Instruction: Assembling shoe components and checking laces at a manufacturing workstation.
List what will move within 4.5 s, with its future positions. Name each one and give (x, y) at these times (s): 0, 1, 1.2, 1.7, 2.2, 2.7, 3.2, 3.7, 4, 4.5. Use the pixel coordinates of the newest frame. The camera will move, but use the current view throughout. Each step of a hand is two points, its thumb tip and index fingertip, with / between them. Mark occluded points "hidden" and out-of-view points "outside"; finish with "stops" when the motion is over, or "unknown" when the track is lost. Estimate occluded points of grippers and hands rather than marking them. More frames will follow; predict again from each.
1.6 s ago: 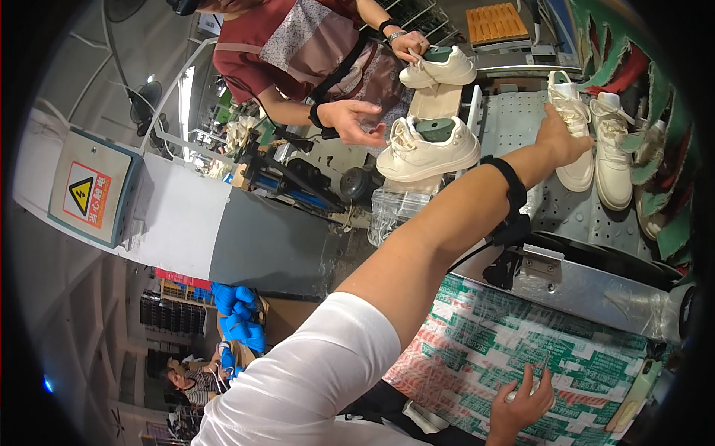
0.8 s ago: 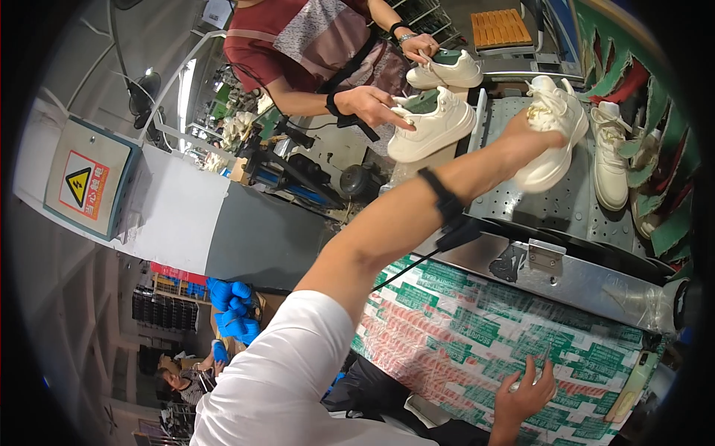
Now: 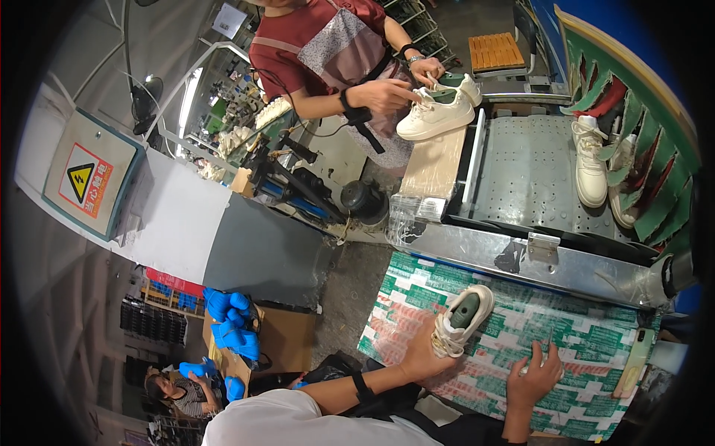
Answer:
cream sneaker with green last: (461, 321) (461, 323) (461, 324) (462, 323) (461, 320) (462, 319) (468, 335) (453, 340) (449, 338) (442, 346)
lace hook with white wrapped handle: (530, 366) (530, 368) (529, 369) (530, 366) (530, 365) (532, 363) (540, 369) (551, 369) (512, 372) (474, 383)
left hand: (459, 354)/(448, 316) (457, 357)/(445, 312) (457, 358)/(446, 312) (456, 357)/(445, 315) (457, 354)/(448, 316) (458, 353)/(448, 313) (469, 356)/(461, 317) (447, 323)/(451, 318) (447, 312)/(455, 324) (449, 342)/(449, 341)
right hand: (530, 363)/(540, 346) (529, 365)/(539, 349) (529, 366)/(539, 349) (531, 365)/(540, 348) (532, 361)/(540, 346) (533, 360)/(541, 345) (537, 364)/(547, 348) (538, 363)/(563, 346) (504, 369)/(520, 352) (466, 375)/(475, 360)

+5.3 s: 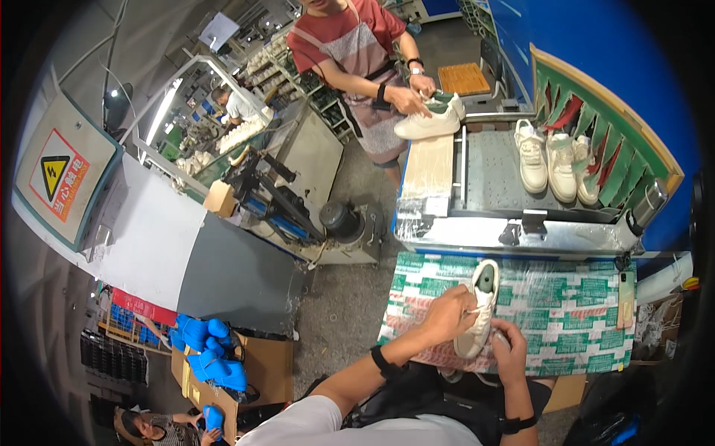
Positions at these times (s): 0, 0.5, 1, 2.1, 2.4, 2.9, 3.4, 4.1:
cream sneaker with green last: (478, 310) (474, 302) (466, 297) (467, 305) stops
lace hook with white wrapped handle: (500, 339) (488, 324) (549, 321) (475, 331) (472, 330) (478, 330) (477, 325) (471, 329)
left hand: (475, 315)/(471, 307) (478, 310)/(479, 296) (435, 231)/(433, 204) (479, 283)/(489, 254) (482, 286)/(488, 256) (481, 285)/(488, 255) (481, 285)/(488, 256) (462, 276)/(465, 276)
right hand: (494, 339)/(493, 324) (496, 317)/(494, 297) (568, 301)/(559, 283) (475, 331)/(479, 300) (473, 333)/(476, 302) (477, 332)/(483, 301) (465, 331)/(471, 305) (468, 328)/(477, 295)

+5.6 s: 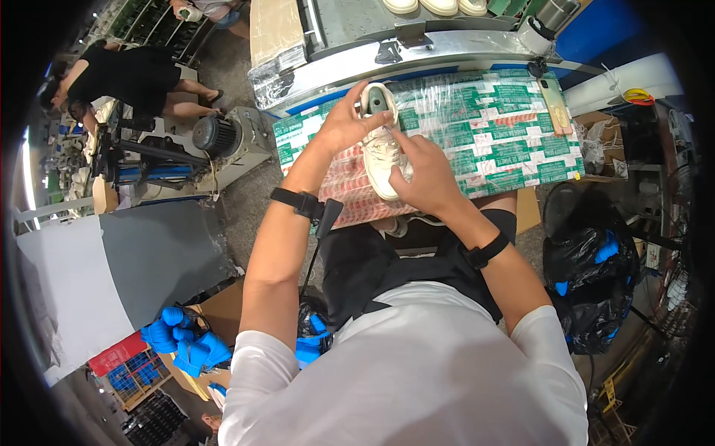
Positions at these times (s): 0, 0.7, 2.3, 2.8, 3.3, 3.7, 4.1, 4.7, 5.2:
cream sneaker with green last: (381, 143) (381, 140) (381, 141) (383, 140) (382, 139) (386, 136) (349, 137) (275, 27) (277, 20)
lace hook with white wrapped handle: (404, 167) (468, 202) (391, 175) (402, 161) (421, 188) (457, 132) (478, 120) (472, 123) (480, 125)
left hand: (393, 118)/(366, 84) (384, 113)/(363, 82) (391, 114)/(370, 82) (391, 114)/(368, 82) (389, 114)/(367, 81) (409, 135)/(362, 100) (350, 125)/(333, 114) (279, 33)/(267, 7) (300, 50)/(282, 34)
right hand: (397, 169)/(398, 133) (458, 197)/(462, 162) (389, 177)/(388, 141) (389, 169)/(386, 150) (411, 196)/(401, 163) (448, 138)/(459, 112) (472, 124)/(475, 106) (473, 128)/(474, 112) (472, 128)/(473, 112)

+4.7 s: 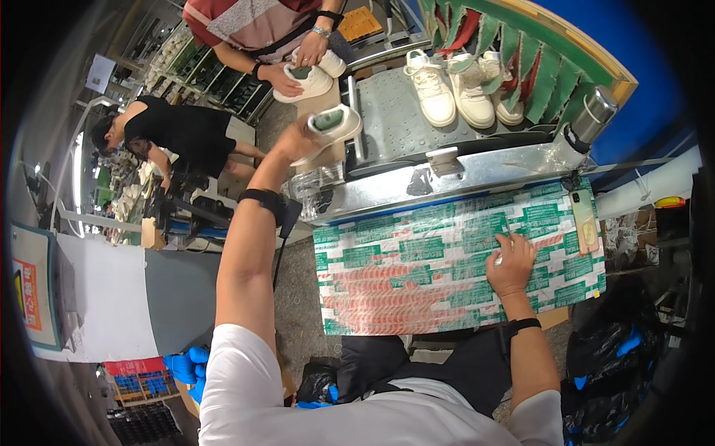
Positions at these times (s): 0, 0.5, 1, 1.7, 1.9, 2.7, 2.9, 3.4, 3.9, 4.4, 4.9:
cream sneaker with green last: (430, 89) (430, 89) (430, 89) (443, 93) (427, 90) (400, 260) (403, 281) (408, 285) (409, 282) (405, 288) (405, 292)
lace hook with white wrapped handle: (498, 258) (505, 261) (502, 259) (511, 254) (504, 252) (503, 259) (501, 255) (516, 257) stops
left hand: (331, 141)/(320, 109) (349, 163)/(333, 143) (349, 180)/(332, 165) (448, 91)/(430, 86) (436, 85)/(419, 81) (404, 267)/(382, 244) (415, 290)/(391, 266) (391, 276)/(389, 267) (399, 272)/(398, 271) (394, 275)/(391, 270) (389, 292)/(391, 281)
right hand: (504, 254)/(506, 238) (502, 254)/(505, 238) (501, 252)/(504, 237) (502, 258)/(507, 241) (495, 259)/(499, 241) (502, 251)/(505, 236) (498, 247)/(505, 231) (425, 279)/(424, 265) (414, 279)/(419, 277) (409, 324)/(408, 319) (399, 295)/(402, 290)

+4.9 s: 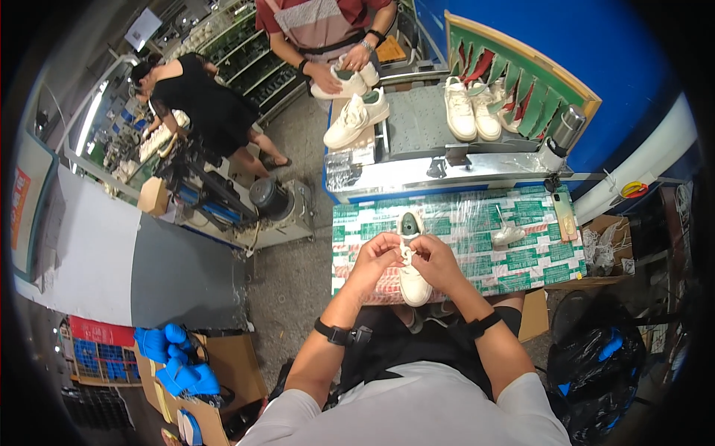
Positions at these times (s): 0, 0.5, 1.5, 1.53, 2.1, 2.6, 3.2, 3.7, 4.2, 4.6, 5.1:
lace hook with white wrapped handle: (507, 234) (507, 234) (493, 245) (493, 247) (451, 287) (419, 280) (434, 280) (409, 284) (437, 275) (483, 289) (437, 274)
left hand: (401, 254)/(403, 244) (371, 218)/(373, 228) (394, 248)/(391, 238) (393, 248)/(391, 239) (389, 215)/(385, 198) (414, 234)/(415, 207) stops
right hand: (410, 256)/(413, 252) (431, 265)/(436, 274) (485, 251)/(495, 238) (484, 253)/(495, 240) (461, 261)/(434, 264) (414, 283)/(412, 247) (420, 286)/(418, 264) (404, 294)/(396, 276) (424, 281)/(429, 247) (461, 296)/(470, 263) (426, 281)/(431, 245)

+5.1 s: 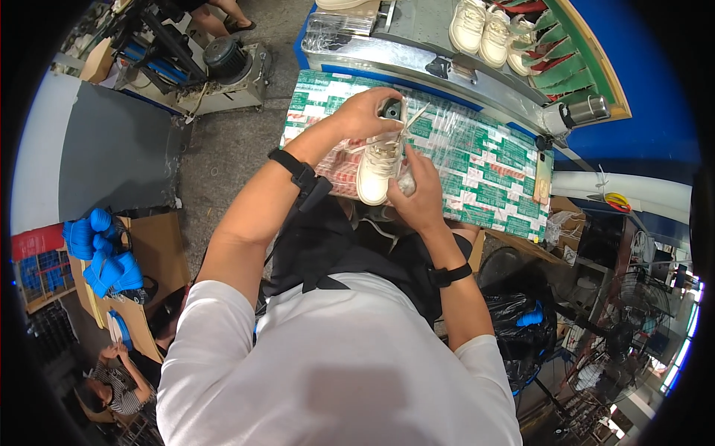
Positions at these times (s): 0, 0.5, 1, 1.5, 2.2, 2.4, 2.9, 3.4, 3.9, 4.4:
lace hook with white wrapped handle: (407, 181) (411, 185) (415, 179) (407, 183) (417, 184) (418, 238) (408, 186) (395, 201) (387, 187) (408, 180)
right hand: (392, 184)/(411, 146) (404, 193)/(417, 158) (401, 185)/(414, 151) (398, 184)/(413, 152) (404, 197)/(416, 165) (404, 237)/(411, 202) (395, 188)/(410, 155) (382, 207)/(403, 171) (376, 189)/(394, 153) (391, 180)/(393, 159)

